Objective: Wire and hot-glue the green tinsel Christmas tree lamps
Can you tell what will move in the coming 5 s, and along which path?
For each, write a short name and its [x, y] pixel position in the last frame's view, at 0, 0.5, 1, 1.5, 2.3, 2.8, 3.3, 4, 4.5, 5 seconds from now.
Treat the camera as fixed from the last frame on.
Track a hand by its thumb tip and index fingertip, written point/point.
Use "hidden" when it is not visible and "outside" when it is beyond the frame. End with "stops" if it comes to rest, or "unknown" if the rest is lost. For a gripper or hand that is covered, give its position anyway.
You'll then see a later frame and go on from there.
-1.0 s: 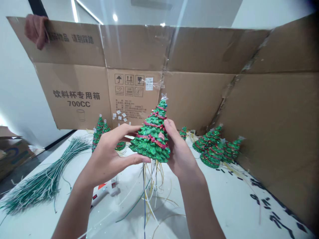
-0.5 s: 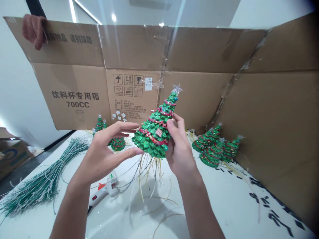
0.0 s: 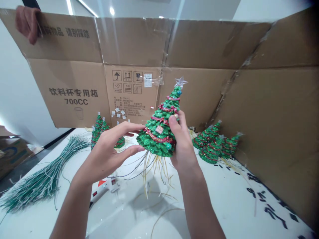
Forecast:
green Christmas tree lamp with red garland: [161, 126] [192, 120] [206, 119] [221, 117] [161, 148] [170, 133] [170, 132] [175, 129] [179, 126] [174, 125]
yellow and white LED wire: [157, 193] [157, 193] [161, 193] [159, 190] [142, 119] [157, 117] [155, 120] [156, 123] [159, 129] [146, 119]
left hand: [144, 146]/[145, 129] [147, 141]/[146, 138] [145, 207]/[145, 206] [147, 179]/[147, 185] [142, 119]/[136, 111] [154, 141]/[151, 144] [146, 147]/[144, 151] [158, 142]/[159, 139] [151, 150]/[150, 153] [145, 141]/[142, 141]
right hand: [169, 116]/[168, 111] [200, 111]/[200, 112] unknown

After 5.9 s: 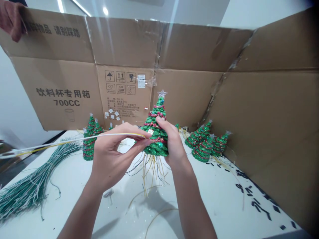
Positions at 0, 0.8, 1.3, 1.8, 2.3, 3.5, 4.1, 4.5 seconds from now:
green Christmas tree lamp with red garland: [156, 131] [156, 130] [157, 130] [158, 130] [157, 129] [138, 138] [140, 137] [148, 130]
yellow and white LED wire: [85, 138] [90, 160] [94, 176] [96, 142] [102, 167] [124, 109] [100, 115] [123, 99]
left hand: [151, 140]/[151, 140] [151, 138]/[153, 137] [149, 141]/[151, 140] [152, 139]/[152, 137] [152, 138]/[151, 137] [135, 127]/[137, 130] [136, 126]/[135, 129] [141, 129]/[140, 130]
right hand: [156, 116]/[154, 121] [157, 115]/[155, 121] [158, 116]/[155, 119] [158, 115]/[157, 120] [159, 114]/[156, 118] [138, 120]/[134, 127] [143, 121]/[140, 124] [156, 117]/[152, 118]

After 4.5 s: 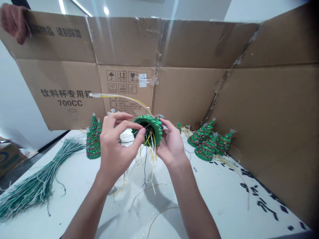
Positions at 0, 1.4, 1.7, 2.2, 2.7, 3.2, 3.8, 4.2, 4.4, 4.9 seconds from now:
green Christmas tree lamp with red garland: [150, 129] [163, 125] [153, 126] [151, 126] [150, 126] [150, 127] [149, 127] [149, 128] [147, 127] [146, 128]
left hand: [143, 128]/[142, 129] [125, 158]/[126, 155] [138, 134]/[142, 131] [141, 131]/[144, 138] [144, 133]/[146, 137] [143, 133]/[145, 141] [143, 132]/[144, 140] [142, 132]/[143, 139] stops
right hand: [158, 116]/[153, 117] [175, 114]/[173, 115] [164, 114]/[157, 115] [156, 116]/[156, 116] [155, 116]/[153, 119] [155, 118]/[153, 120] [151, 120]/[152, 118] [150, 120]/[153, 120] [151, 121]/[151, 120] [149, 122]/[150, 122]

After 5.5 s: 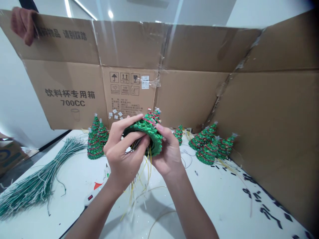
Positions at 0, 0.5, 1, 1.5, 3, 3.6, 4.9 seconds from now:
green Christmas tree lamp with red garland: [148, 131] [148, 134] [148, 133] [148, 132] [136, 143] [134, 144] [134, 145]
white hot glue gun with orange trigger: [100, 188] [100, 188] [100, 188] [100, 188] [63, 215] [68, 206] [67, 203]
left hand: [144, 133]/[148, 136] [144, 134]/[149, 140] [144, 134]/[149, 139] [146, 133]/[150, 135] [50, 234]/[82, 210] [59, 222]/[92, 206] [55, 218]/[86, 210]
right hand: [155, 123]/[152, 123] [156, 126]/[151, 125] [155, 124]/[150, 126] [156, 121]/[152, 121] [138, 127]/[140, 128] [134, 132]/[137, 129] [134, 130]/[136, 130]

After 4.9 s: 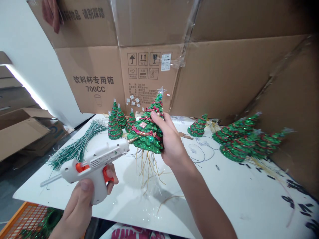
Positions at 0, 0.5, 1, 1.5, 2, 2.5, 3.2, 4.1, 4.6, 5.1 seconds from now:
green Christmas tree lamp with red garland: [150, 127] [149, 127] [149, 127] [150, 127] [149, 126] [150, 126] [172, 117] [168, 116] [184, 108] [170, 109]
white hot glue gun with orange trigger: [93, 167] [92, 166] [92, 166] [93, 165] [93, 166] [107, 160] [115, 157] [112, 161] stops
right hand: [150, 112]/[153, 113] [150, 111]/[153, 112] [150, 111]/[153, 111] [150, 111]/[154, 111] [150, 112]/[153, 111] [149, 112]/[154, 111] [185, 98]/[178, 101] [180, 102]/[175, 103] [191, 99]/[195, 95] [182, 106]/[177, 87]

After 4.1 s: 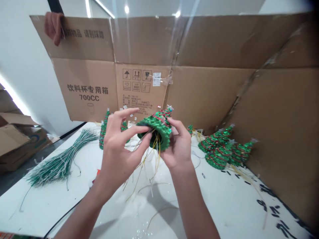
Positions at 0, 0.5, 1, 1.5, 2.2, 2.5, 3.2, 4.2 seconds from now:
green Christmas tree lamp with red garland: [157, 128] [169, 121] [158, 122] [156, 123] [155, 123] [154, 124] [156, 124] [156, 124]
left hand: [148, 134]/[151, 132] [158, 128]/[161, 130] [153, 129]/[154, 135] [152, 128]/[153, 134] [148, 126]/[151, 132] [148, 125]/[151, 134] [151, 130]/[153, 140] [153, 131]/[154, 141]
right hand: [166, 116]/[162, 117] [174, 115]/[178, 112] [167, 121]/[164, 105] [163, 122]/[161, 106] [163, 124]/[161, 104] [162, 124]/[158, 106] [165, 132]/[161, 107] [165, 132]/[164, 105]

